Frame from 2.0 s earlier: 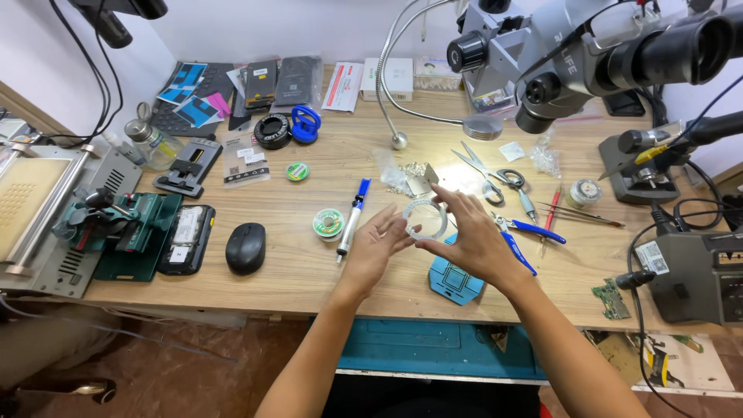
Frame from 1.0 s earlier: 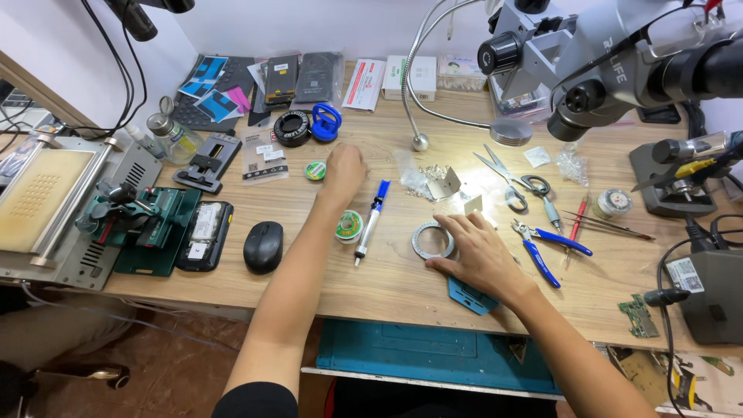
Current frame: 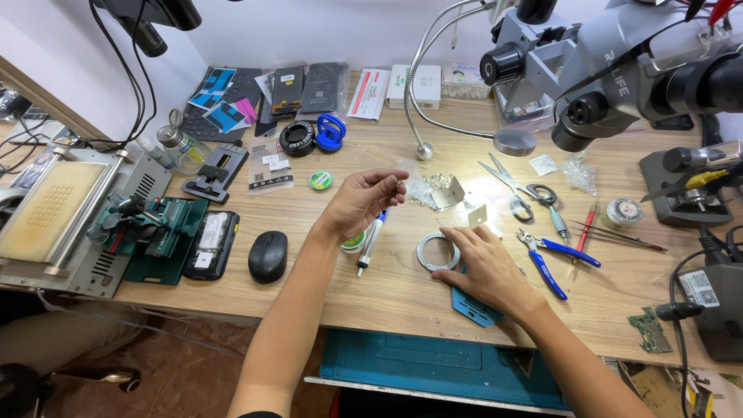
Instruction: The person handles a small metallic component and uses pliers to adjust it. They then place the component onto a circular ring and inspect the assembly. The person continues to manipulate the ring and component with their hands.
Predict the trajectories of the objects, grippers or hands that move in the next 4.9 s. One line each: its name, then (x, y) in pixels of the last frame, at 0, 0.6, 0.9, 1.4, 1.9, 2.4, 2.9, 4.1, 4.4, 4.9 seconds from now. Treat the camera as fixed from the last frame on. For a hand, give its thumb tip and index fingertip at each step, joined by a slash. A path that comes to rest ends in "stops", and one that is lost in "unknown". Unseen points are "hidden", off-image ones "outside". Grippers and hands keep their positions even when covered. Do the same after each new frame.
clear round ring-shaped dish: (439, 252) (439, 252) (439, 252) (439, 252) (439, 252) (453, 246) (438, 249) (431, 245) (434, 241) (454, 231)
small bent metal bracket: (477, 216) (477, 216) (477, 216) (477, 216) (477, 216) (477, 216) (477, 216) (489, 195) (498, 197) (515, 199)
left hand: (399, 185)/(406, 180) (399, 189)/(399, 187) (398, 183)/(396, 174) (374, 190)/(377, 185) (403, 173)/(402, 174) (447, 196)/(446, 192) (439, 214)/(439, 207) (441, 268)/(423, 225) (447, 266)/(420, 216) (455, 263)/(431, 205)
right hand: (435, 280)/(442, 232) (434, 281)/(444, 233) (435, 282)/(444, 235) (437, 282)/(444, 235) (437, 282)/(443, 235) (449, 272)/(461, 226) (431, 278)/(443, 232) (484, 205)/(488, 196) (488, 222)/(493, 201) (475, 236)/(469, 224)

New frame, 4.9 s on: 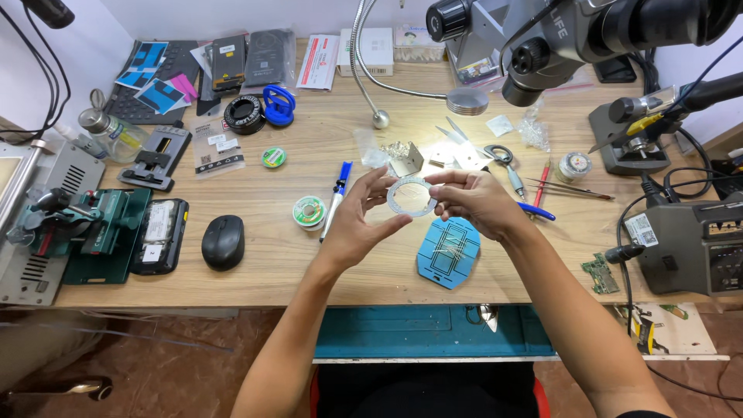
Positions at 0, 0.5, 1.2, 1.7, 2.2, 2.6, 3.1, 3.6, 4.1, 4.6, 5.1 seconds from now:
clear round ring-shaped dish: (411, 196) (408, 210) (401, 213) stops
small bent metal bracket: (468, 160) (468, 160) (475, 154) (427, 187) (446, 176) (449, 182) (451, 173) (465, 166) (452, 157) (459, 164) hidden
small clear plastic parts bag: hidden hidden hidden hidden hidden hidden (447, 179) (458, 182) (457, 193) (491, 174) (447, 196)
left hand: (414, 229)/(386, 172) (417, 242)/(402, 182) (404, 210)/(394, 183) (421, 185)/(418, 177) (453, 190)/(445, 175) (446, 184)/(449, 182) (442, 173)/(444, 178) (456, 165)/(454, 172) (443, 152)/(449, 154) (457, 170)/(463, 152) (412, 189)/(431, 196)
right hand: (433, 200)/(427, 189) (429, 206)/(421, 196) (480, 144)/(485, 139) (434, 204)/(440, 197) (448, 188)/(448, 186) (442, 189)/(443, 185) (453, 183)/(451, 183) (464, 194)/(464, 191) (462, 200)/(458, 200) (503, 181)/(503, 176) (458, 192)/(455, 183)

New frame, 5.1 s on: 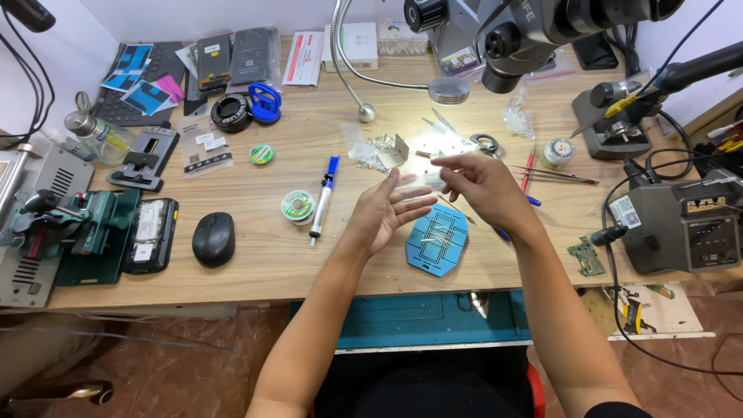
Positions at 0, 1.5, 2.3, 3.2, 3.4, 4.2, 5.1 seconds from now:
small clear plastic parts bag: (432, 182) (401, 161) (377, 177) (372, 167) (371, 167) (374, 169) hidden
left hand: (398, 177)/(417, 184) (400, 173)/(397, 171) (383, 183)/(371, 178) (372, 176)/(369, 170) (366, 174)/(365, 166) (369, 174)/(364, 169) (395, 198)/(392, 195)
right hand: (442, 178)/(440, 169) (401, 169)/(411, 158) (399, 200)/(402, 195) (388, 209)/(392, 192) (385, 208)/(386, 184) (392, 198)/(389, 183) (486, 207)/(499, 190)

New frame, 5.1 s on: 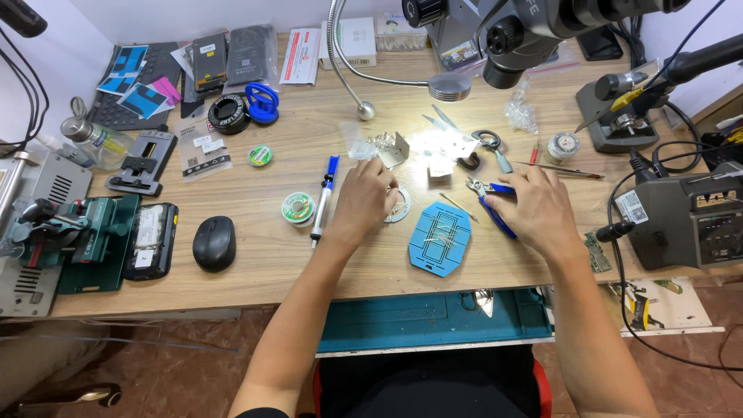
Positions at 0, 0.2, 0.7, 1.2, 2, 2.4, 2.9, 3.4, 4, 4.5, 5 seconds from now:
blue-handled cutting pliers: (492, 199) (492, 195) (462, 173) (445, 171) (449, 175) (454, 193) (463, 186) (452, 179) (439, 178) (435, 178) (446, 194)
tiny metallic component: hidden (404, 163) (418, 157) (424, 156) (428, 159) (429, 182) (423, 165) (425, 157) (423, 160) (421, 161) (430, 181)
left hand: (396, 197)/(394, 195) (403, 175)/(405, 168) (413, 166)/(413, 157) (422, 163)/(421, 153) (427, 169)/(426, 157) (430, 183)/(431, 183) (426, 176)/(419, 164) (422, 167)/(417, 156) (419, 165)/(407, 158) (419, 167)/(406, 160) (432, 187)/(432, 183)
right hand: (489, 205)/(503, 188) (487, 219)/(504, 191) (468, 191)/(453, 170) (445, 177)/(431, 171) (447, 178)/(444, 197) (446, 202)/(436, 200) (453, 189)/(446, 184) (448, 183)/(440, 189) (438, 178)/(430, 202) (436, 178)/(435, 211) (440, 201)/(433, 200)

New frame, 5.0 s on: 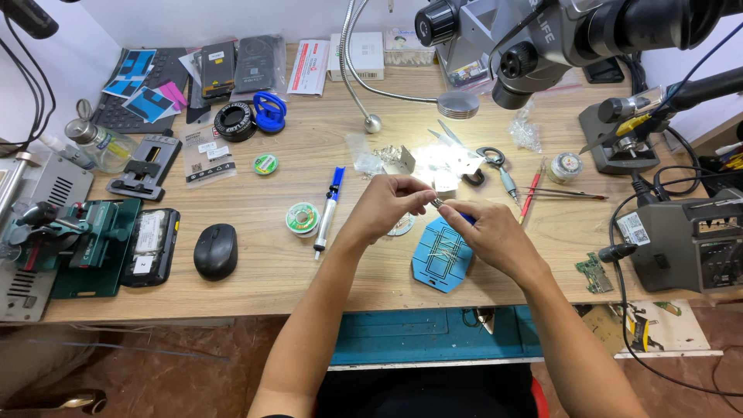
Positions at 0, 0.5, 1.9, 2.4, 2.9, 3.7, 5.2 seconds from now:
blue-handled cutting pliers: (454, 211) (491, 197) (441, 205) (439, 205) (439, 213) (429, 190) (447, 207)
tiny metallic component: (434, 196) (430, 204) (418, 188) (417, 187) (413, 198) (406, 203) (418, 183)
left hand: (437, 203)/(436, 198) (436, 218)/(432, 209) (414, 189)/(415, 188) (415, 191)/(416, 190) (411, 201)/(415, 197) (403, 216)/(409, 205) (411, 186)/(417, 183)
right hand: (445, 216)/(436, 215) (477, 203)/(487, 195) (436, 208)/(429, 203) (435, 211)/(429, 204) (431, 217)/(425, 212) (412, 209)/(412, 190) (430, 219)/(433, 199)

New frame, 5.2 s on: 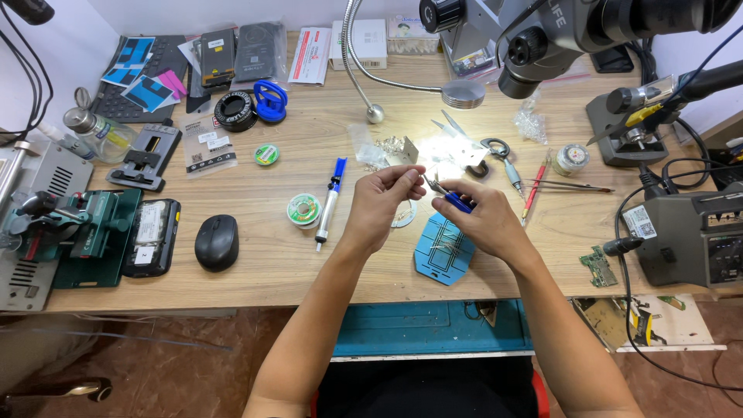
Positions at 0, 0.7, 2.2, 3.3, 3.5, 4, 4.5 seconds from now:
blue-handled cutting pliers: (453, 199) (451, 199) (488, 188) (482, 194) (478, 195) (439, 185) (445, 183)
tiny metallic component: (424, 174) (423, 176) (428, 193) hidden hidden hidden hidden
left hand: (417, 177)/(423, 174) (417, 180)/(422, 175) (430, 204)/(435, 192) (403, 213)/(398, 216) (402, 202)/(399, 204) (402, 213)/(405, 209) (407, 221)/(400, 202)
right hand: (436, 210)/(438, 190) (435, 209)/(436, 190) (475, 200)/(481, 185) (466, 200)/(473, 185) (462, 203)/(469, 185) (422, 205)/(421, 187) (424, 201)/(424, 182)

